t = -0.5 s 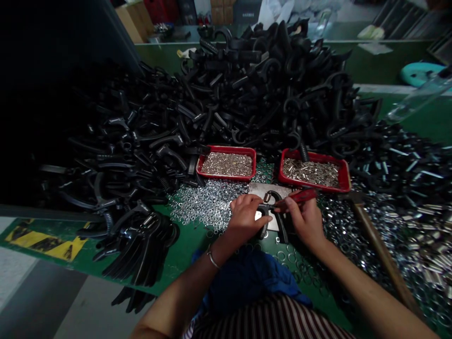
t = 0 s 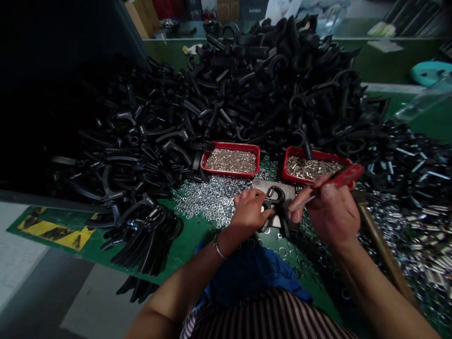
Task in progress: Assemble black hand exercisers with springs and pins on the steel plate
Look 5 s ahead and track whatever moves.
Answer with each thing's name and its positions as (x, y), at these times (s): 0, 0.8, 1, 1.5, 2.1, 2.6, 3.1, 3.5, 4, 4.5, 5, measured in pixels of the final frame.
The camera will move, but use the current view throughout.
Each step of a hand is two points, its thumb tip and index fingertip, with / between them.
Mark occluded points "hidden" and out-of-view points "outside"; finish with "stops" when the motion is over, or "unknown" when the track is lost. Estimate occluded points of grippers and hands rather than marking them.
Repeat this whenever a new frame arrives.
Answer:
red-handled screwdriver: (335, 182) (296, 191) (299, 192) (297, 192) (300, 193) (294, 199) (302, 188) (302, 190) (290, 186) (305, 187) (302, 189)
right hand: (311, 187)/(303, 189) (286, 193)/(289, 193) (288, 193)/(291, 193) (287, 193)/(289, 193) (289, 195)/(291, 195) (283, 199)/(285, 200) (296, 189)/(295, 189) (293, 191)/(293, 192) (279, 195)/(279, 197) (298, 191)/(296, 191) (292, 192)/(291, 193)

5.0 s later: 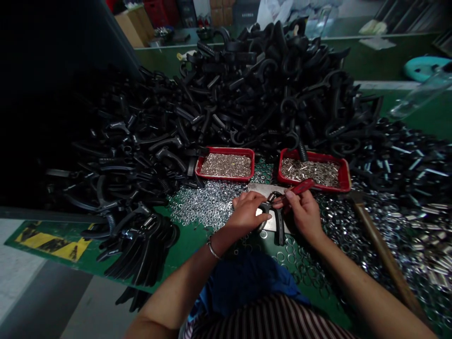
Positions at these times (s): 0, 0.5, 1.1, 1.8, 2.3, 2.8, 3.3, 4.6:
red-handled screwdriver: (297, 189) (279, 206) (308, 199) (307, 204) (310, 205) (308, 205) (296, 194) (314, 196)
left hand: (271, 215)/(269, 201) (270, 215)/(269, 202) (272, 223)/(263, 213) (266, 219)/(263, 218) stops
right hand: (288, 193)/(287, 194) (273, 211)/(271, 207) (295, 201)/(295, 199) (293, 204)/(291, 204) (297, 202)/(294, 202) (294, 203)/(291, 204) (296, 189)/(288, 196) (300, 199)/(298, 198)

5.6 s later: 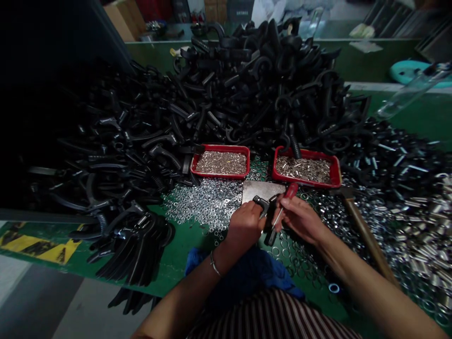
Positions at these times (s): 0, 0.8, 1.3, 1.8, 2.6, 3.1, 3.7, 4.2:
red-handled screwdriver: (288, 196) (306, 202) (290, 202) (309, 181) (302, 192) (279, 190) (307, 193) (300, 197)
right hand: (287, 195)/(281, 202) (293, 199)/(289, 197) (279, 201)/(277, 201) (301, 183)/(289, 185) (290, 193)/(286, 193) (272, 197)/(274, 198) (295, 195)/(291, 193) (287, 198)/(284, 196)

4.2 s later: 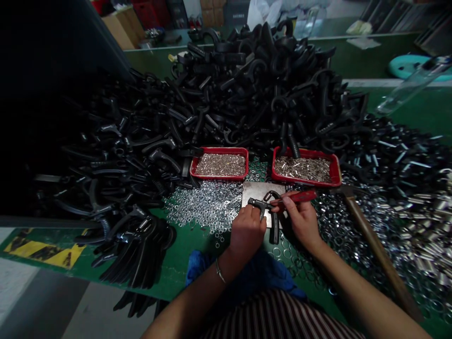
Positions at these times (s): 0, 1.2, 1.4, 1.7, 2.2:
red-handled screwdriver: (298, 198) (293, 188) (293, 189) (275, 191) (297, 185)
right hand: (285, 199)/(282, 197) (284, 190)/(281, 192) (284, 192)/(281, 193) (267, 197)/(267, 198) (293, 186)/(286, 190)

